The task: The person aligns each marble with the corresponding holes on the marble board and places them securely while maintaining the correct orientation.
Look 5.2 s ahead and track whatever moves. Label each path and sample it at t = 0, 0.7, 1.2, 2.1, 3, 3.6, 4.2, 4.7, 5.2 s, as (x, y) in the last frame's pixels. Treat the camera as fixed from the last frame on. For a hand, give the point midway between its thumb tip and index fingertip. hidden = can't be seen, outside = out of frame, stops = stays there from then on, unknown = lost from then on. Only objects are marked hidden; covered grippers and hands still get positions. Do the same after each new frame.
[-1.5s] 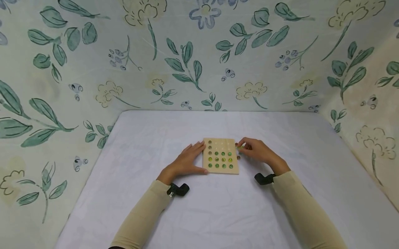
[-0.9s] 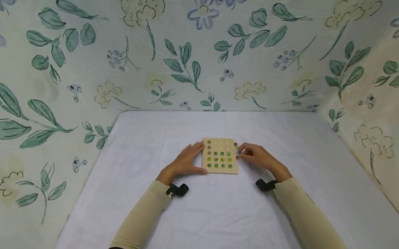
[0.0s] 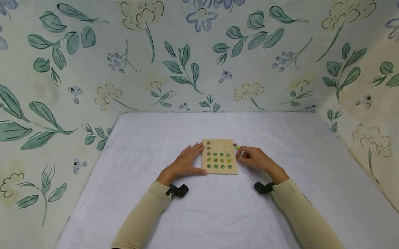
amber-brown glass marble: (237, 158) (237, 157) (233, 151) (218, 144) (215, 148) stops
right hand: (241, 159) (241, 159) (237, 153) (223, 145) (219, 148) (219, 148) (219, 147) (225, 142) (231, 140)

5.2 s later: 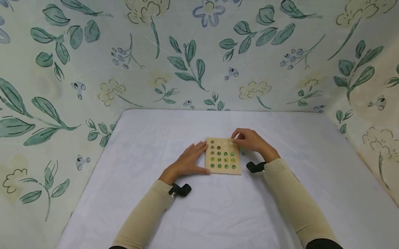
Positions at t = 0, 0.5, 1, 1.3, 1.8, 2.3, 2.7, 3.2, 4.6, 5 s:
dark red glass marble: hidden (239, 145) (239, 144) (239, 144) (239, 144) (239, 144) (240, 144) (239, 143) (226, 147) (225, 147)
right hand: (236, 140) (241, 141) (242, 143) (243, 144) (243, 144) (243, 144) (244, 144) (243, 143) (229, 147) (228, 147)

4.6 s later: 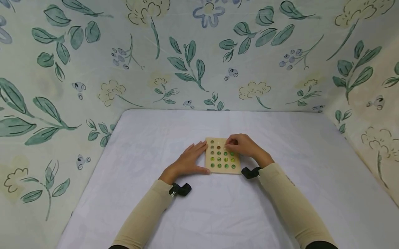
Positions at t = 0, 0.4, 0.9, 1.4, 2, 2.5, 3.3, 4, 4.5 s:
right hand: (229, 147) (228, 147) (228, 147) (229, 146) (233, 145) (239, 144) (246, 145) (251, 147) (252, 148)

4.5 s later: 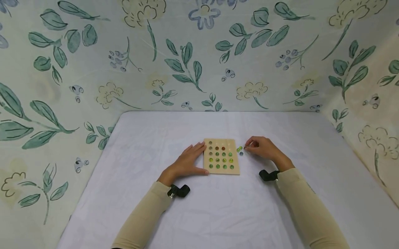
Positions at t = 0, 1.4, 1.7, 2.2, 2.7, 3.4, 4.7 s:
dark red glass marble: (245, 148) (245, 148) (245, 148) (246, 148) (244, 147) (237, 146) (231, 148)
right hand: (250, 148) (250, 149) (250, 149) (250, 149) (248, 148) (241, 147) (234, 148)

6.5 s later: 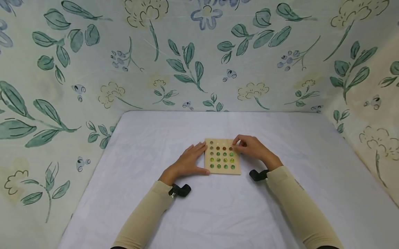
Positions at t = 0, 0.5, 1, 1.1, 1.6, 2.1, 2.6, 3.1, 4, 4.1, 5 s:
right hand: (237, 147) (241, 144) (243, 144) (243, 145) (245, 146) (245, 147) (245, 147) (245, 149) (246, 148) (245, 148) (242, 144)

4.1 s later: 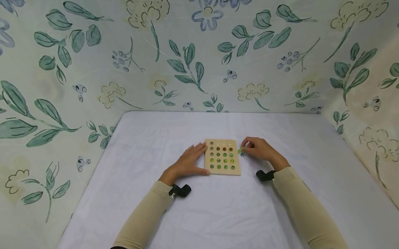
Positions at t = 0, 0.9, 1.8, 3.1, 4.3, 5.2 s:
yellow-green glass marble: (241, 148) (239, 144) (225, 140) (218, 143) (219, 142) (220, 145)
right hand: (245, 149) (242, 145) (228, 141) (222, 143) (222, 142) (231, 144)

